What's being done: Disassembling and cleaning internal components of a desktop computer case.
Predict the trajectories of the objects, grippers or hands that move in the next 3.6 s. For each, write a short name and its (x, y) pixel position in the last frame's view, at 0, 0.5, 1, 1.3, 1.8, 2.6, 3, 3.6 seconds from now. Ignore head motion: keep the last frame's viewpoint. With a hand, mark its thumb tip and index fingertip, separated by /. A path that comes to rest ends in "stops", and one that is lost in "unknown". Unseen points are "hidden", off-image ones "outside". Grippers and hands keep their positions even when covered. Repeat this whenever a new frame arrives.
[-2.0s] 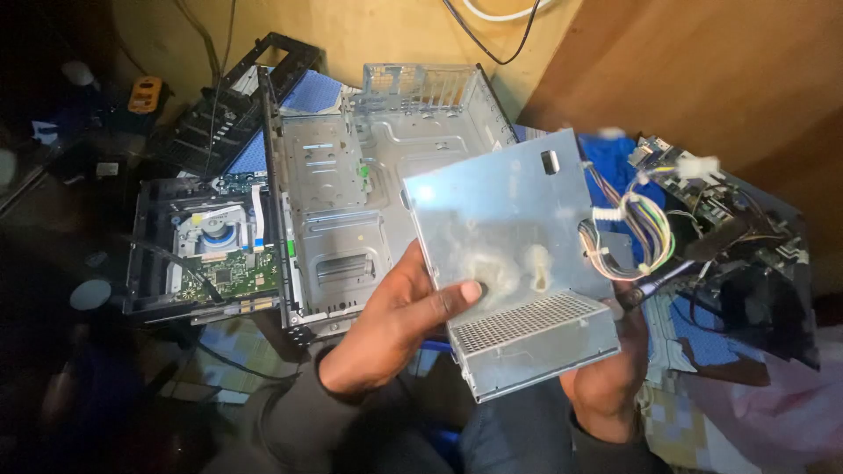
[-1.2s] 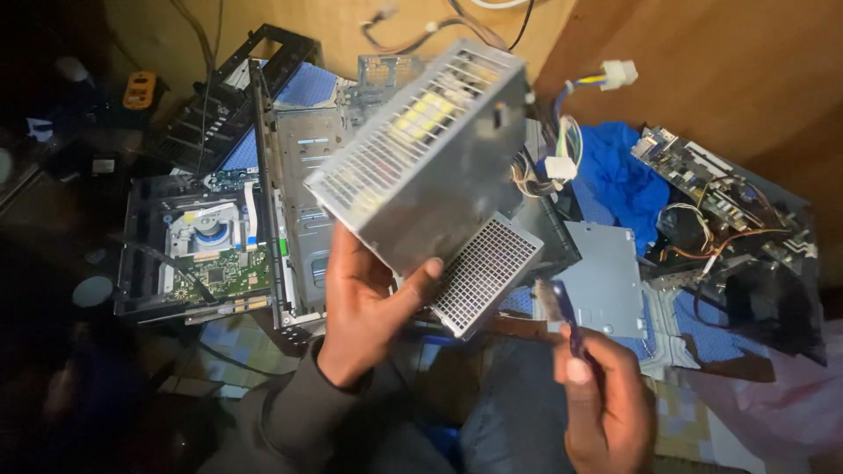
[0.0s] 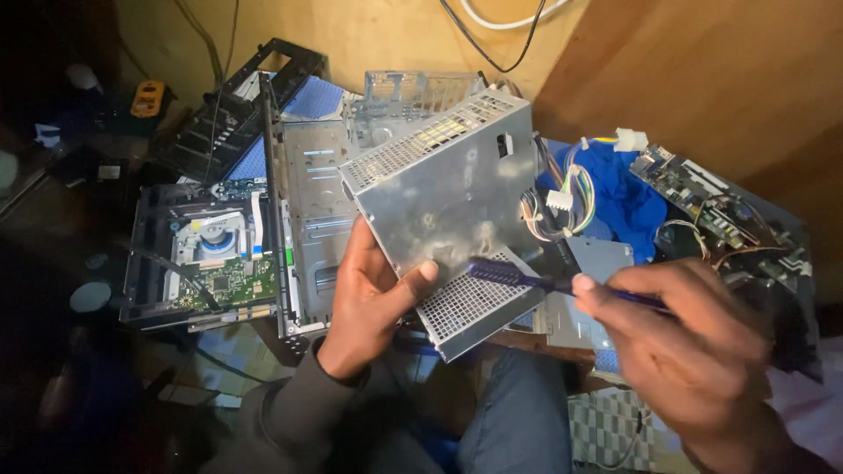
silver power supply unit with cables: (450, 211) (455, 216) (502, 215) (513, 241) (522, 249) (505, 250) (540, 247) (581, 230)
dark purple toothbrush: (553, 283) (558, 265) (577, 270) (609, 289) (598, 309) (656, 272) (675, 277) (746, 254)
left hand: (432, 269)/(408, 197) (431, 279)/(413, 200) (449, 294)/(431, 209) (454, 312)/(454, 231) (460, 306)/(453, 237) (462, 299)/(490, 276) (464, 292)/(503, 259) (455, 297)/(452, 230)
right hand: (600, 293)/(586, 281) (620, 276)/(621, 263) (619, 373)/(607, 322) (644, 341)/(622, 322) (671, 322)/(659, 302) (631, 306)/(596, 269) (593, 313)/(557, 256) (695, 294)/(621, 247)

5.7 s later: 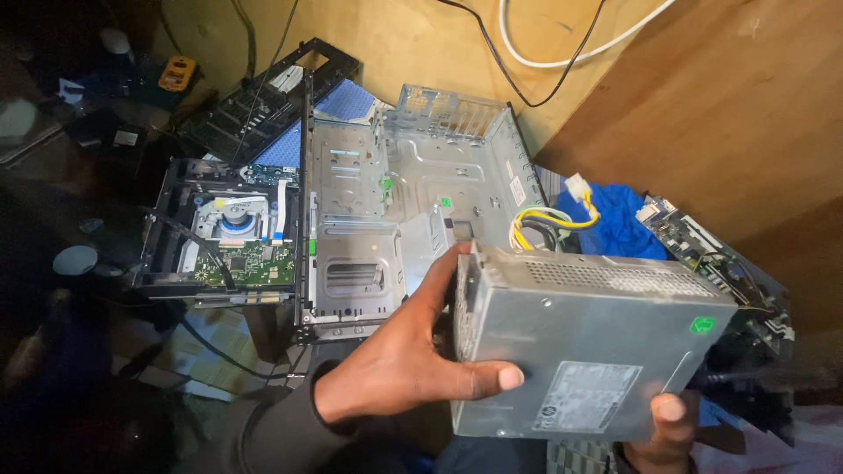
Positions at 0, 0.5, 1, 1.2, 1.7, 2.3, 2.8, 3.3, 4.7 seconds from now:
silver power supply unit with cables: (586, 345) (578, 318) (561, 328) (529, 305) (518, 304) (518, 300) (515, 303) (513, 307) (435, 252)
dark purple toothbrush: hidden (709, 390) (713, 391) (698, 436) (524, 443) (517, 422) (581, 359) (616, 364) (573, 354)
left hand: (508, 383)/(470, 247) (494, 398)/(455, 205) (483, 370)/(463, 222) (480, 344)/(450, 227) (463, 340)/(449, 227) (468, 339)/(447, 222) (475, 343)/(452, 220) (474, 346)/(459, 232) (419, 297)/(388, 206)

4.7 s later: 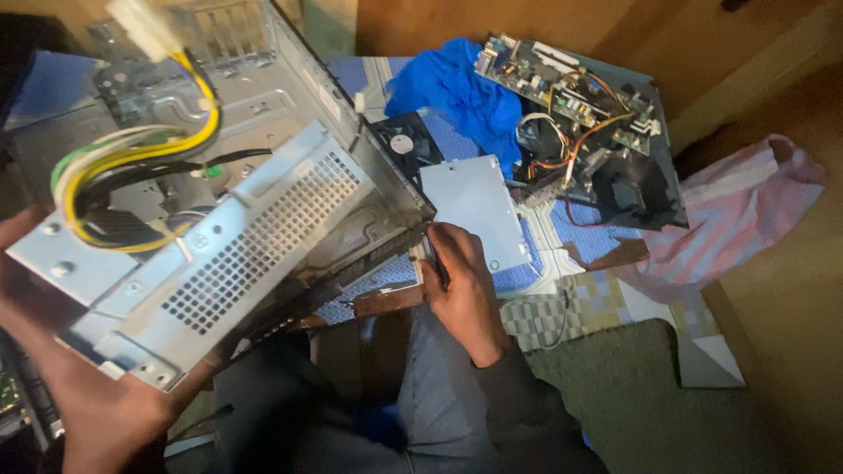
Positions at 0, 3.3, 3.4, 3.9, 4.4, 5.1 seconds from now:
silver power supply unit with cables: (198, 250) (214, 257) (223, 264) (273, 273) (278, 271) (282, 277)
dark purple toothbrush: (436, 261) (445, 173) (445, 173) hidden hidden hidden
small clear-handled screwdriver: hidden (484, 190) (470, 200) (506, 198) (478, 228) (420, 292)
left hand: (212, 310)/(65, 238) (203, 465)/(14, 377) (223, 345)/(37, 251) (279, 341)/(79, 243) (280, 335)/(87, 232) (283, 337)/(93, 240)
right hand: (425, 264)/(433, 226) (511, 231)/(504, 207) (518, 232)/(505, 208) (526, 249)/(524, 223) (511, 267)/(486, 249) (430, 321)/(412, 255)

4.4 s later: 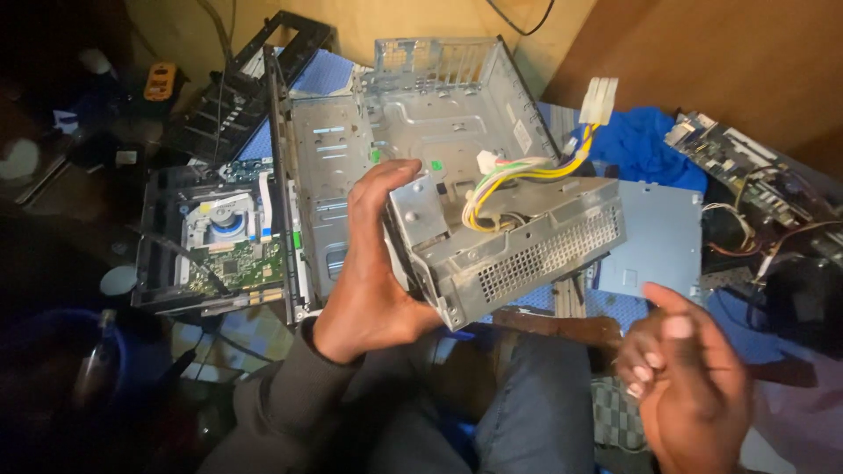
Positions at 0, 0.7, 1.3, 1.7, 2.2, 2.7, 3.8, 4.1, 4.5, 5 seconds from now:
silver power supply unit with cables: (507, 244) (508, 249) (506, 252) (504, 250) (496, 255) (499, 260) (499, 257) (499, 255) (503, 262) (494, 254)
small clear-handled screwdriver: (669, 275) (620, 306) (566, 330) (579, 329) (572, 345) (570, 348) (524, 284) (527, 278) (525, 280) (532, 280)
left hand: (473, 297)/(408, 167) (473, 300)/(412, 174) (473, 301)/(413, 176) (479, 300)/(419, 183) (475, 295)/(410, 183) (478, 297)/(413, 190) (487, 295)/(417, 192) (475, 289)/(415, 189) (477, 299)/(426, 191) (487, 292)/(418, 192)
right hand: (684, 325)/(659, 299) (623, 334)/(622, 271) (531, 322)/(514, 267) (541, 319)/(521, 260) (540, 347)/(526, 289) (537, 346)/(521, 285) (536, 321)/(531, 291) (540, 314)/(523, 271) (591, 352)/(529, 276) (544, 312)/(567, 294)

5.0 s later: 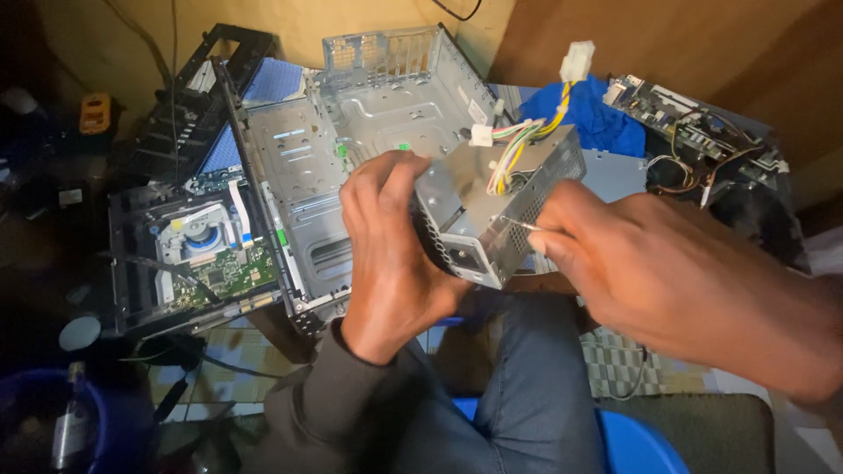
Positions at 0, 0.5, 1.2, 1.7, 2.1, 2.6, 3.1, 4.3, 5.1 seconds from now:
silver power supply unit with cables: (494, 204) (504, 215) (511, 220) (510, 216) (502, 217) (516, 215) (510, 211) (510, 208) (517, 207)
small clear-handled screwdriver: (527, 226) (541, 237) (554, 245) (553, 242) (567, 257) (578, 255) (556, 248) (551, 244) (555, 231)
left hand: (489, 244)/(422, 154) (493, 259)/(448, 166) (486, 276)/(465, 171) (493, 269)/(460, 172) (483, 286)/(500, 193) (489, 272)/(481, 172) (505, 258)/(441, 162) (500, 260)/(442, 159) (506, 255)/(449, 156)
right hand: (543, 251)/(559, 233) (560, 251)/(574, 283) (596, 277)/(599, 292) (609, 278)/(600, 280) (625, 291)/(613, 289) (593, 256)/(586, 285) (579, 255)/(564, 286) (563, 245)/(563, 279) (608, 269)/(601, 279)

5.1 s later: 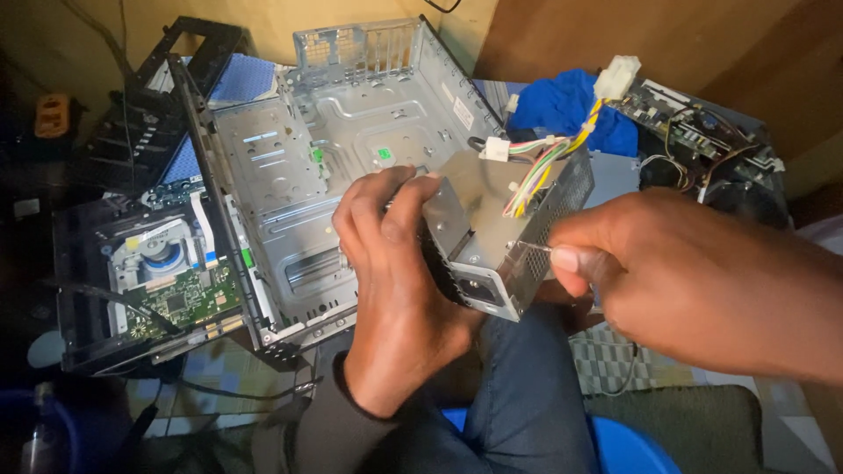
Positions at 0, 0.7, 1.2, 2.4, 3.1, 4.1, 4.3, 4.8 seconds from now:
small clear-handled screwdriver: (543, 249) (530, 239) (533, 243) (555, 258) (554, 258) (560, 263) (567, 267) (569, 271)
left hand: (491, 276)/(424, 174) (490, 278)/(431, 174) (494, 284)/(434, 176) (480, 288)/(467, 193) (489, 292)/(459, 195) (486, 295)/(474, 196) (490, 289)/(483, 199) (488, 272)/(497, 206)
right hand: (599, 291)/(591, 301) (601, 287)/(600, 245) (601, 280)/(587, 254) (581, 270)/(603, 308) (575, 285)/(607, 311) (590, 292)/(628, 306) (595, 291)/(642, 309) (627, 314)/(617, 304)

